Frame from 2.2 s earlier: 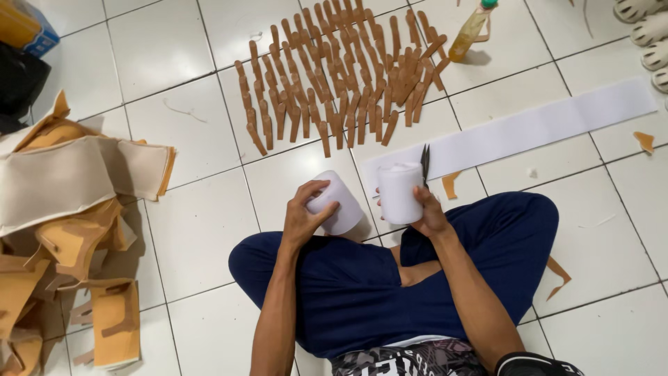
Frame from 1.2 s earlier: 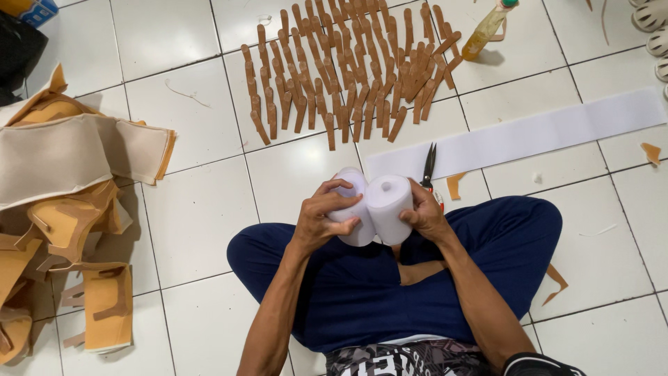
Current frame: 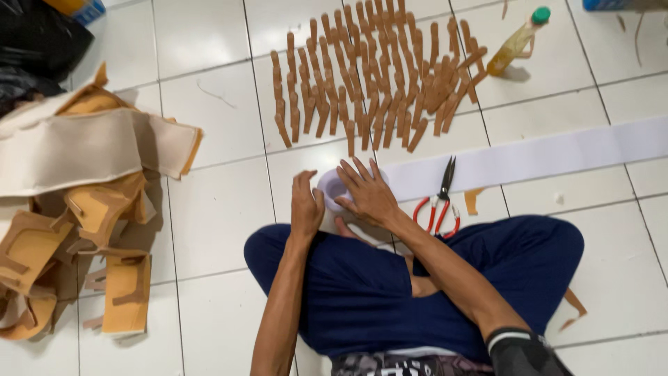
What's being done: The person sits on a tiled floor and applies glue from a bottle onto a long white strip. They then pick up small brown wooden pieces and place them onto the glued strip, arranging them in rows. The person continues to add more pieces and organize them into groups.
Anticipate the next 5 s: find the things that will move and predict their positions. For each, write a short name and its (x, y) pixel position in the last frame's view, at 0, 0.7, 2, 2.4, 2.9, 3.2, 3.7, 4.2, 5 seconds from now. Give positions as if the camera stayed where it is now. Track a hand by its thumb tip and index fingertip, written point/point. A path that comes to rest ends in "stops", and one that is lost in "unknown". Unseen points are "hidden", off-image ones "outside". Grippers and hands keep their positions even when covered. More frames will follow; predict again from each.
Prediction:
wide white tape roll: (336, 188) (267, 193) (165, 232) stops
narrower white tape roll: (380, 182) (241, 195) (161, 202) stops
red-handled scissors: (441, 198) (441, 198) (441, 201) (440, 202) (451, 206) (518, 196) (545, 208) (511, 193) (623, 226)
long white strip: (532, 158) (532, 158) (532, 158) (589, 161) (542, 164) (520, 167) (484, 185) (458, 186) (445, 188)
left hand: (316, 187)/(314, 169) (282, 207)/(270, 176) (365, 209)/(366, 202) (406, 198)/(404, 171) (370, 203)/(367, 188) (348, 213)/(357, 203) (341, 215)/(365, 191) (367, 220)/(363, 186) (401, 215)/(403, 187)
right hand: (337, 194)/(342, 162) (383, 195)/(382, 191) (427, 205)/(454, 189) (427, 206)/(450, 195) (452, 193)/(454, 201) (531, 186)/(527, 187) (577, 200)/(561, 193) (524, 168)/(513, 179) (548, 146)/(574, 140)

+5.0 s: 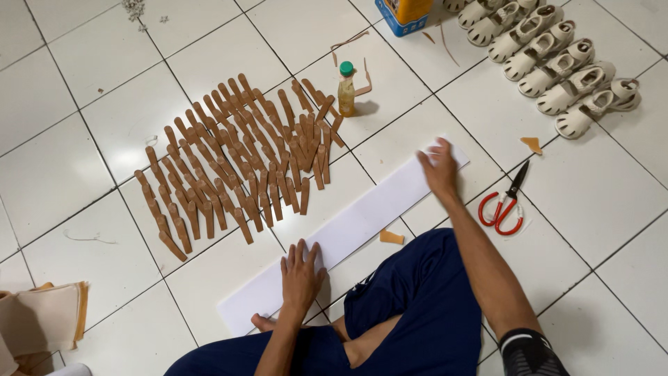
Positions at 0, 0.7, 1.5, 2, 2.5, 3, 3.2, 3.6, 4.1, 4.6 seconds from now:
long white strip: (347, 232) (333, 224) stops
bottle of yellow glue: (347, 93) (363, 120) (361, 231) (362, 227) (399, 210) (388, 212) (386, 213) (385, 213) (403, 211) (335, 247)
green bottle cap: (347, 68) (341, 135) (314, 276) (316, 277) (322, 293) (304, 286) (307, 287) (299, 305) stops
left hand: (324, 270)/(314, 242) (316, 266)/(306, 241) (328, 265)/(320, 257) (323, 260)/(329, 262) (337, 281)/(334, 276) (320, 281)/(321, 263) (319, 280)/(323, 266) (327, 262)/(323, 247) (287, 272)/(291, 269) (277, 285)/(281, 282)
right hand: (418, 153)/(437, 139) (373, 120)/(365, 117) (356, 233)/(352, 229) (361, 223)/(359, 220) (414, 202)/(397, 199) (400, 204)/(385, 203) (398, 206)/(383, 205) (396, 206)/(380, 206) (419, 204)/(398, 201) (345, 237)/(328, 239)

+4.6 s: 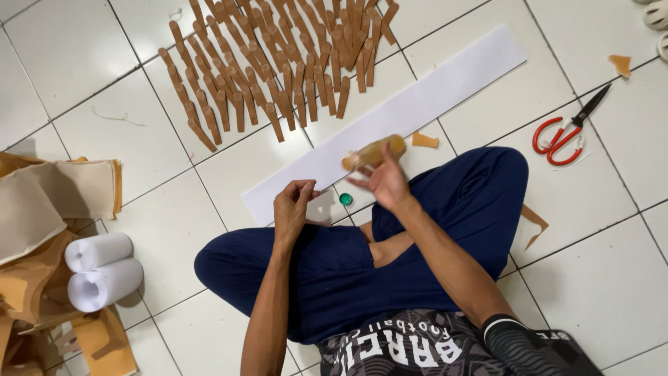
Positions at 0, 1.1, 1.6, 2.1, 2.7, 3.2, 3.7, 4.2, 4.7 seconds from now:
long white strip: (384, 124) (384, 124) (384, 124) (384, 124) (384, 124) (384, 124) (364, 137) (358, 138) (350, 143)
bottle of yellow glue: (376, 154) (357, 167) (358, 169) (376, 164) (450, 109) (456, 107) (439, 125) (441, 124) (465, 101)
left hand: (310, 185)/(314, 184) (256, 184)/(261, 180) (296, 194)/(301, 190) (202, 197)/(187, 183) (320, 177)/(307, 150) (247, 159)/(229, 153) (322, 180)/(323, 159) (316, 180)/(313, 159) (336, 177)/(329, 152)
right hand: (386, 145)/(365, 148) (369, 153)/(348, 158) (369, 154)/(351, 159) (391, 154)/(369, 157) (427, 122)/(443, 98) (434, 119)/(451, 93) (450, 113)/(438, 116) (458, 109)/(439, 112) (462, 97)/(466, 93)

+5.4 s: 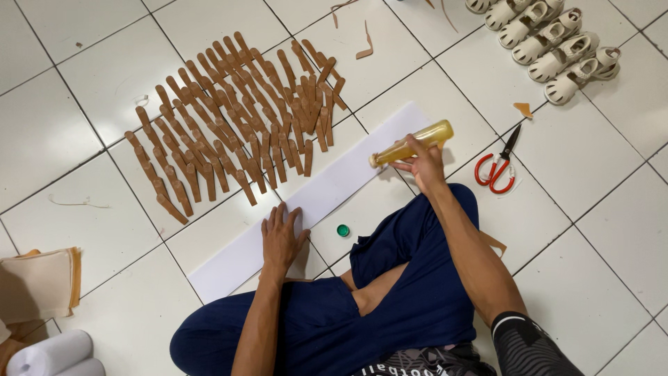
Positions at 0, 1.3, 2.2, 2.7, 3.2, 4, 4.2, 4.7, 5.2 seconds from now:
long white strip: (315, 198) (310, 203) (310, 203) (310, 203) (313, 199) (311, 201) (311, 201) (324, 190) (360, 158)
bottle of yellow glue: (413, 143) (393, 141) (400, 121) (382, 126) (418, 108) (329, 176) (374, 126) (432, 91) (347, 194)
left hand: (307, 232)/(297, 210) (321, 220)/(321, 203) (322, 221)/(321, 202) (322, 220)/(321, 202) (321, 218)/(320, 200) (321, 220)/(311, 204) (321, 221)/(310, 205) (330, 214)/(320, 198) (306, 232)/(300, 211)
right hand: (410, 139)/(407, 137) (371, 151)/(377, 143) (380, 133)/(390, 132) (367, 134)/(379, 121) (396, 108)/(412, 99) (319, 184)/(326, 161) (361, 135)/(373, 119) (413, 96)/(425, 93) (337, 203)/(343, 186)

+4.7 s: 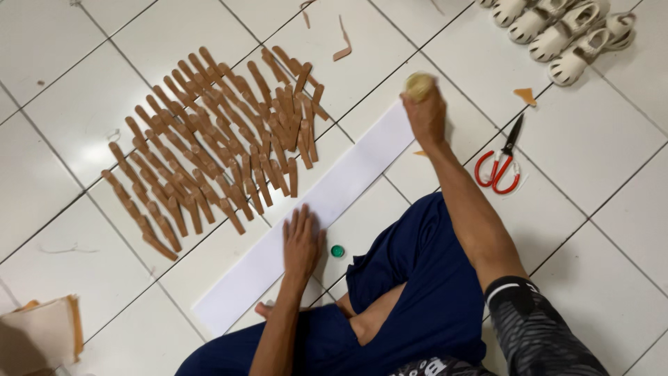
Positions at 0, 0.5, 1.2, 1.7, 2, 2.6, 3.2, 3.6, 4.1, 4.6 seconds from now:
long white strip: (311, 211) (342, 179) (337, 172) stops
bottle of yellow glue: (419, 88) (335, 213) (322, 217) (367, 147) (325, 193) (308, 204) (352, 163) (369, 166) (313, 227) (292, 228)
left hand: (323, 229)/(311, 213) (300, 251)/(292, 229) (312, 235)/(295, 218) (312, 237)/(294, 216) (312, 238)/(294, 221) (312, 238)/(290, 225) (314, 234)/(293, 218) (297, 253)/(281, 230) (300, 265)/(283, 239) (300, 255)/(282, 237)
right hand: (398, 96)/(412, 91) (326, 224)/(331, 204) (312, 226)/(316, 204) (350, 161)/(351, 154) (312, 204)/(318, 186) (298, 220)/(301, 200) (337, 181)/(340, 172) (352, 175)/(361, 166) (302, 238)/(306, 217) (282, 242)/(287, 221)

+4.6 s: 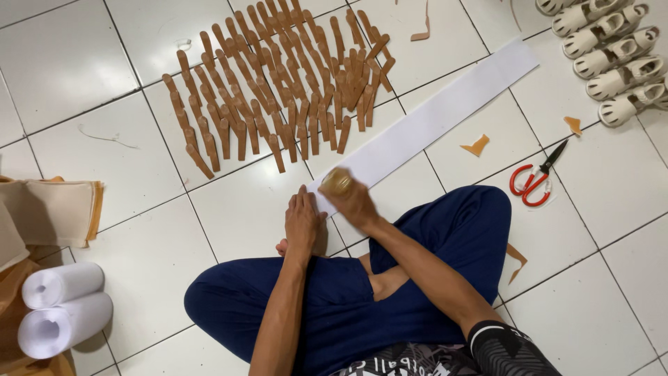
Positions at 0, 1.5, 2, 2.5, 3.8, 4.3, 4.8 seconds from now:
bottle of yellow glue: (336, 182) (388, 150) (357, 182) (425, 141) (320, 166) (318, 163) (337, 173)
left hand: (325, 215)/(313, 193) (329, 216)/(312, 191) (329, 215)/(311, 191) (329, 216)/(311, 191) (328, 213)/(297, 200) (328, 211)/(296, 192) (329, 212)/(302, 185)
right hand: (323, 191)/(333, 174) (362, 159)/(367, 159) (339, 188)/(344, 184) (405, 145)/(414, 141) (305, 180)/(310, 172) (305, 175)/(309, 165) (322, 179)/(329, 166)

